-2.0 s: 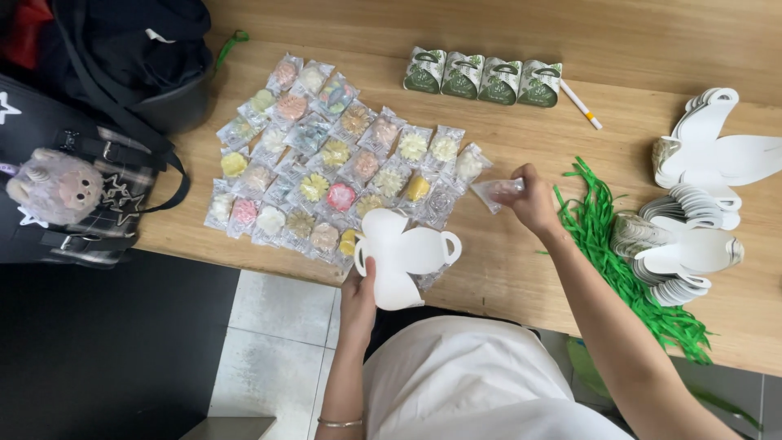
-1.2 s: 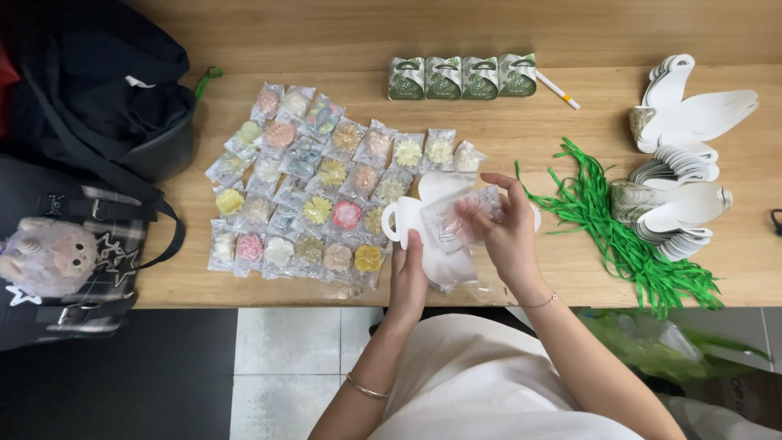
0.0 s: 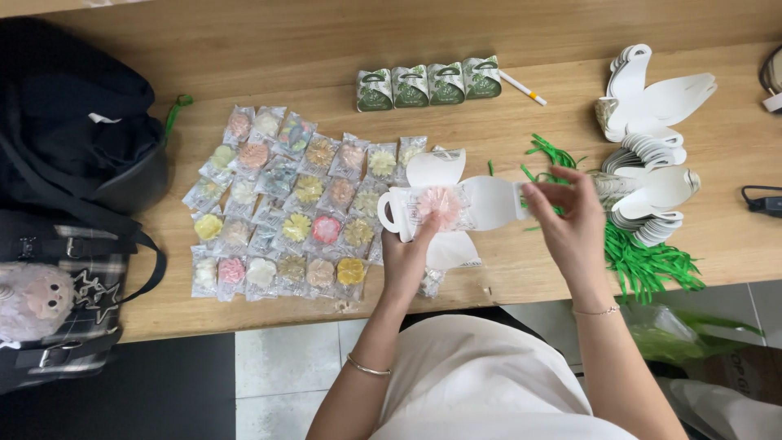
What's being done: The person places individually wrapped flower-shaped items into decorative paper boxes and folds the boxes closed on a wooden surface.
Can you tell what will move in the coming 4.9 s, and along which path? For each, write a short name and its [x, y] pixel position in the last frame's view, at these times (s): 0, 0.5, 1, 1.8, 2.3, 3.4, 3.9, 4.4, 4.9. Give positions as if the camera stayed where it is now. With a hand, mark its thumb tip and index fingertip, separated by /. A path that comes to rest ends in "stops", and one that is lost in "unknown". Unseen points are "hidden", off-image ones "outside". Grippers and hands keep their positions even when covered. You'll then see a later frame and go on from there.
green and white leaf-print paper box: [445, 208] [455, 221] [470, 223] [499, 225] [493, 236] [487, 205] [479, 205] [475, 200] [468, 201]
left hand: [434, 216]/[429, 206] [445, 241]/[421, 175] [456, 249]/[450, 179] [492, 233]/[487, 191] [482, 220]/[484, 212] [470, 210]/[467, 210] [475, 211]/[443, 166] [447, 201]/[440, 170] [470, 209]/[442, 174]
right hand: [530, 189]/[550, 172] [477, 224]/[474, 211] [494, 224]/[491, 220] [516, 212]/[513, 201] [501, 220]/[499, 206] [509, 215]/[504, 203] [513, 217]/[511, 212] [538, 200]/[548, 139] [492, 223]/[492, 174]

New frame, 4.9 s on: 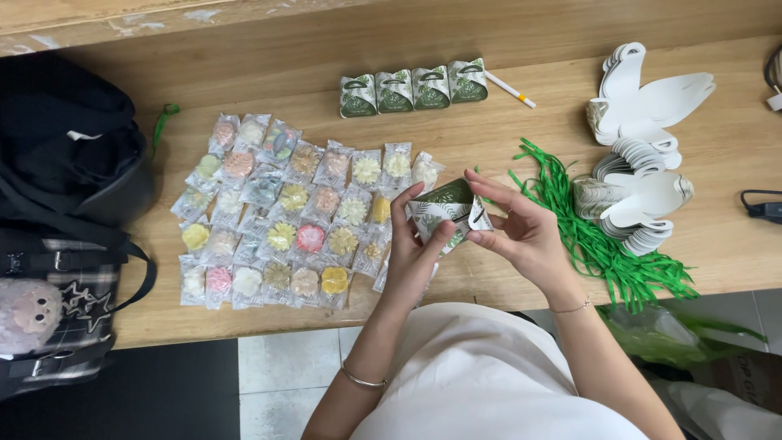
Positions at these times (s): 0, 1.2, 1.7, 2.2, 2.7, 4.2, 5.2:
green and white leaf-print paper box: [447, 214] [463, 235] [476, 238] [486, 244] [501, 108] [498, 73] [498, 73]
left hand: [449, 222]/[424, 185] [464, 225]/[439, 196] [470, 233]/[453, 205] [471, 233]/[441, 200] [463, 291]/[439, 275] [426, 291]/[407, 279] [442, 277]/[442, 261]
right hand: [471, 238]/[471, 187] [476, 239]/[474, 227] [495, 233]/[493, 223] [502, 235]/[502, 227] [524, 102]/[525, 98] [480, 221]/[474, 214] [638, 229]/[637, 213]

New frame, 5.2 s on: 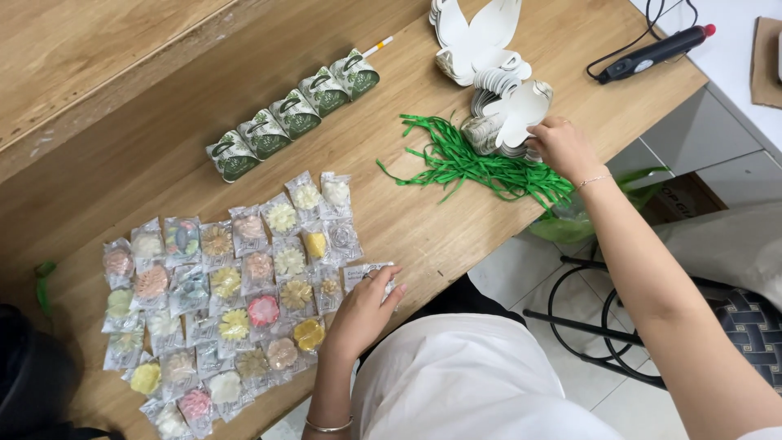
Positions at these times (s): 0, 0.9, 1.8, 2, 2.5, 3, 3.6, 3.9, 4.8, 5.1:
green and white leaf-print paper box: [513, 119] [522, 110] [271, 325] [283, 320] [294, 299] [368, 305] [376, 295] [365, 302] [394, 288] [401, 286]
wrapped gray and white flower: [367, 279] [367, 279] [362, 286] [367, 283] [371, 271] [359, 240] [365, 226] [370, 235] [368, 228] [379, 222]
left hand: [403, 285]/[397, 270] [416, 247]/[426, 241] [264, 349]/[249, 342] [273, 341]/[266, 329] [281, 321]/[278, 309] [349, 281]/[345, 260] [355, 276]/[360, 260] [348, 297]/[338, 273] [370, 265]/[373, 255] [381, 263]/[382, 254]
right hand: [538, 146]/[530, 134] [525, 153]/[516, 135] [366, 304]/[366, 255] [371, 297]/[374, 255] [372, 283]/[379, 263] [372, 252]/[359, 231] [389, 256]/[367, 230] [397, 263]/[369, 229] [394, 219]/[384, 212] [400, 210]/[393, 187]

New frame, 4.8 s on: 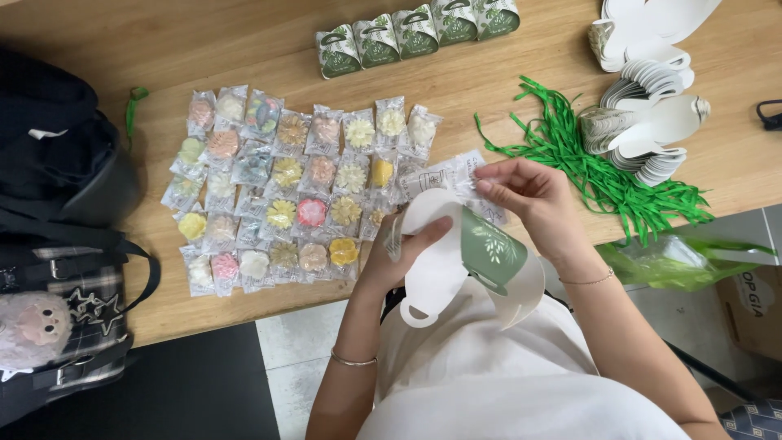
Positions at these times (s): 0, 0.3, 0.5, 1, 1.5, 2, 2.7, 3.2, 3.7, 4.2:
green and white leaf-print paper box: [462, 254] [467, 255] [456, 251] [467, 253] [473, 254] [451, 224] [441, 185] [458, 196] [467, 210] [469, 216]
wrapped gray and white flower: [452, 186] [465, 185] [467, 184] [461, 187] [456, 188] [443, 161] [580, 154] [480, 196] [465, 185] [468, 200]
left hand: [444, 222]/[447, 214] [453, 225]/[455, 217] [441, 228]/[449, 215] [449, 232]/[459, 221] [448, 232]/[457, 222] [444, 216]/[442, 196] [412, 186]/[420, 184] [420, 187]/[435, 203] [471, 232]/[457, 205] [466, 210]/[459, 193]
right hand: [486, 188]/[478, 176] [497, 181]/[499, 155] [495, 179]/[488, 158] [488, 181]/[478, 176] [481, 190]/[482, 187] [485, 193]/[470, 153] [619, 140]/[604, 132] [494, 167]/[481, 161] [461, 197]/[458, 175] [497, 172]/[497, 172]

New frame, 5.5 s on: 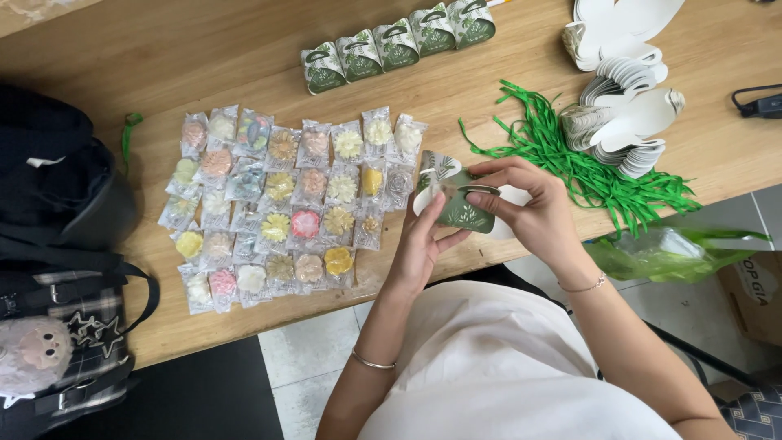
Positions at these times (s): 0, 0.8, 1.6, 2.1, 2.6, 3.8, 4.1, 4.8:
green and white leaf-print paper box: [462, 200] [478, 193] [467, 199] [478, 189] [446, 189] [458, 205] [485, 192] [461, 92]
left hand: [436, 199]/[441, 184] [468, 204]/[466, 183] [454, 205]/[452, 197] [457, 194]/[451, 187] [444, 184]/[427, 171] [454, 205]/[435, 165] [489, 200]/[459, 155] [450, 269]/[430, 261]
right hand: [470, 203]/[472, 184] [482, 204]/[500, 189] [458, 218]/[464, 200] [496, 196]/[504, 166] [481, 199]/[479, 156] [462, 219]/[461, 206] [494, 202]/[499, 194] [461, 90]/[460, 79]

